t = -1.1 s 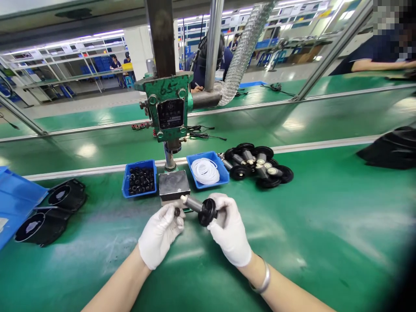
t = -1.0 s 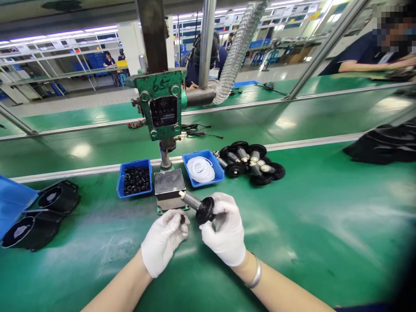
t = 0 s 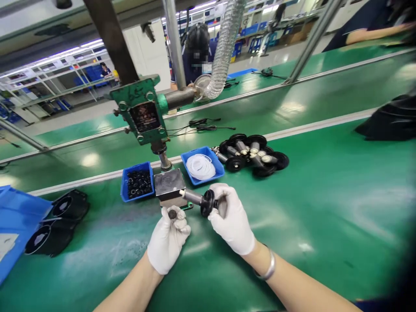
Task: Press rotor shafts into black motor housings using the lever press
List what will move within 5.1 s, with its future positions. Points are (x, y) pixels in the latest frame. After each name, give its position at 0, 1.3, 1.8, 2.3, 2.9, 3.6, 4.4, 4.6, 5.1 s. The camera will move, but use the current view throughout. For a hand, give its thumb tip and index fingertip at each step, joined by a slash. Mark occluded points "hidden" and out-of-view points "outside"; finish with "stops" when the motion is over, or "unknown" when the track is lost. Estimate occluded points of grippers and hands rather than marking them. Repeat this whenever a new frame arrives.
rotor shaft with black impeller: (201, 201) (191, 211) (192, 213) (192, 214) (192, 217) (210, 247) (205, 288) (205, 289) (207, 278)
small black bushing cap: (172, 214) (171, 208) (173, 208) (173, 210) (172, 213) (183, 236) hidden hidden hidden
black motor housing: (49, 238) (49, 238) (49, 238) (58, 245) (137, 249) (149, 253) (171, 282) (170, 282) (170, 273)
left hand: (166, 208)/(174, 211) (175, 221)/(166, 193) (151, 224)/(144, 193) (64, 252)/(63, 242) (143, 258)/(145, 244) (123, 229)/(139, 221) (165, 281)/(168, 263) (165, 280)/(170, 265) (164, 254)/(169, 241)
right hand: (211, 211)/(214, 199) (201, 218)/(204, 210) (195, 214)/(202, 205) unknown

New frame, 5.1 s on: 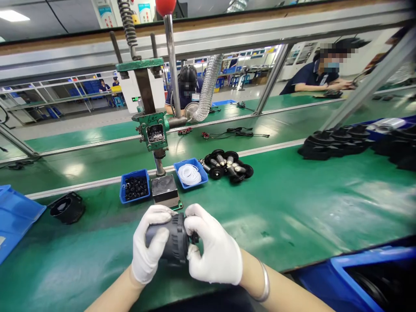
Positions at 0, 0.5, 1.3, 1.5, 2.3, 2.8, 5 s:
rotor shaft with black impeller: (193, 237) (179, 225) (181, 222) (180, 220) (180, 219) (183, 224) hidden
black motor housing: (168, 239) (177, 234) (180, 228) (180, 228) (179, 226) (183, 232) hidden
left hand: (165, 226)/(168, 218) (165, 212)/(170, 206) (189, 250)/(167, 203) (188, 245)/(168, 202) (187, 246)/(169, 204) (185, 251)/(171, 207) unknown
right hand: (196, 248)/(190, 237) (181, 238)/(176, 217) (181, 238)/(176, 206) (210, 228)/(201, 220) (219, 206)/(210, 219) (192, 168)/(192, 171) outside

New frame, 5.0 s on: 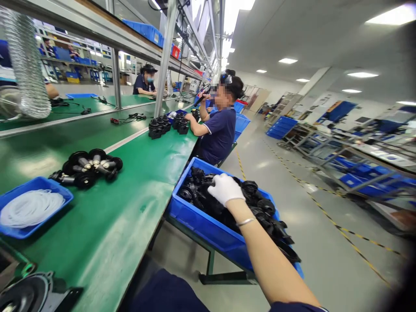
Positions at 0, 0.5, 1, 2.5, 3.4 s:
black pump cover with spout: hidden (114, 242) (105, 247) (10, 302) outside
right hand: (212, 184)/(214, 183) (127, 240)/(116, 247) (115, 252)/(94, 237) outside unknown

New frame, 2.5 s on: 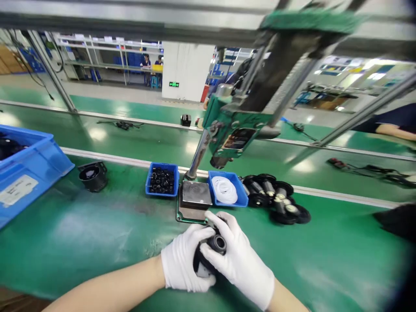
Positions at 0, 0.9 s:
black motor housing: (205, 262) (208, 189)
black pump cover with spout: (215, 245) (211, 179)
left hand: (208, 279)/(214, 232) (209, 199)/(207, 167)

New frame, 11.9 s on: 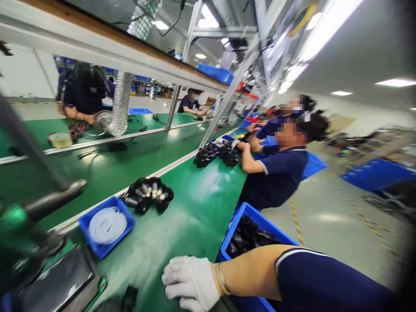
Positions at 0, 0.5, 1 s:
black pump cover with spout: (120, 302) (120, 302) (103, 310)
right hand: (181, 308)/(168, 303) (172, 288)/(164, 278) (144, 304)/(138, 277)

